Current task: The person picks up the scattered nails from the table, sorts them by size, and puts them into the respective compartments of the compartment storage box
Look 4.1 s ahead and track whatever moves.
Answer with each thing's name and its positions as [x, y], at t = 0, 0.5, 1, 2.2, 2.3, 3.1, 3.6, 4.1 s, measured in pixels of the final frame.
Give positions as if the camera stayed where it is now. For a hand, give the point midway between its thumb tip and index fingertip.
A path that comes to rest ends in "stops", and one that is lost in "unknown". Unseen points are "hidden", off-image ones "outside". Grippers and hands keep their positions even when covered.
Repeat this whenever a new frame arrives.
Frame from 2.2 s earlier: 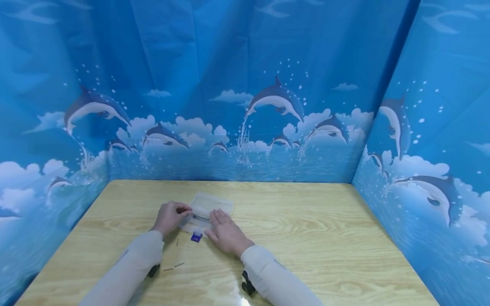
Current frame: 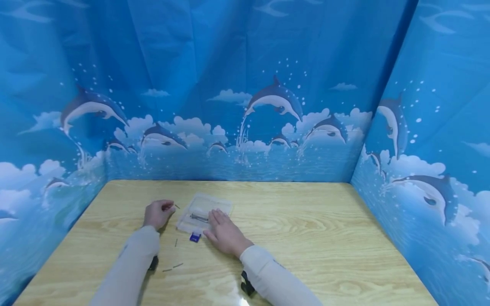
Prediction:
small dark nail: [177, 207] [177, 209] [179, 210] [175, 209] [175, 208] [185, 219] hidden hidden
left hand: [172, 206] [175, 208] [174, 210] [169, 208] [169, 207] [182, 218] stops

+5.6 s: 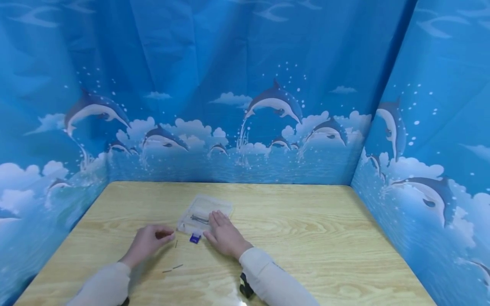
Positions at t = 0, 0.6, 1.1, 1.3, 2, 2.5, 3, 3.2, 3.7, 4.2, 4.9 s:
small dark nail: [176, 244] [176, 244] [177, 243] [177, 242] [178, 241] [177, 242] [178, 226] [180, 223] hidden hidden hidden
left hand: [173, 236] [173, 249] [175, 248] [174, 248] [173, 247] [171, 246] [172, 232] [176, 228] [181, 224] stops

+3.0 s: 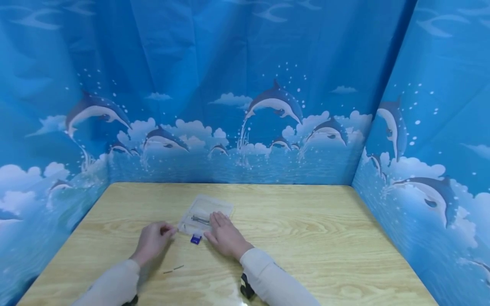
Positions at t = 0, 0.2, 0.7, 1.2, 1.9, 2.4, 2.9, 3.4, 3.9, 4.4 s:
left hand: [173, 233] [176, 229] [182, 225] [184, 222] [184, 222] [184, 222] [174, 237] [167, 263] [167, 269] [166, 272]

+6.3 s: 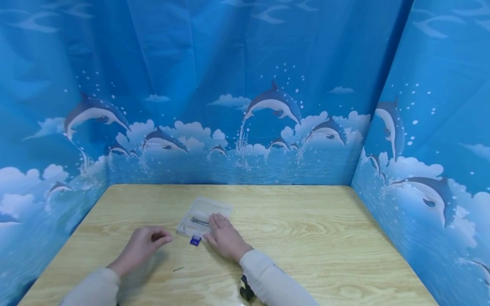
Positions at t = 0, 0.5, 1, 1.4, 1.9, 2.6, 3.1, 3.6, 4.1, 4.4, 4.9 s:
small dark nail: [174, 237] [184, 224] hidden hidden hidden hidden hidden hidden hidden hidden hidden
left hand: [170, 239] [180, 225] [187, 225] [187, 227] [187, 226] [181, 228] [179, 247] [174, 266] [172, 269] stops

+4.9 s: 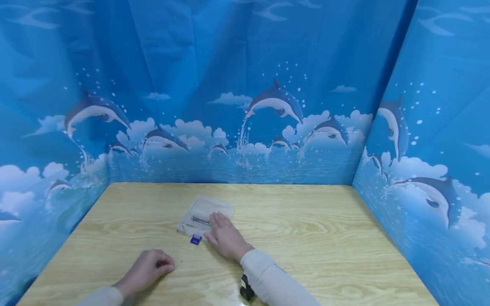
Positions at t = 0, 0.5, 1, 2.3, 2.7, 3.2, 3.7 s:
small dark nail: [179, 263] [180, 264] [181, 264] [180, 255] [183, 235] [190, 225] [192, 224]
left hand: [173, 270] [174, 269] [176, 270] [174, 258] [176, 237] [184, 224] [188, 223]

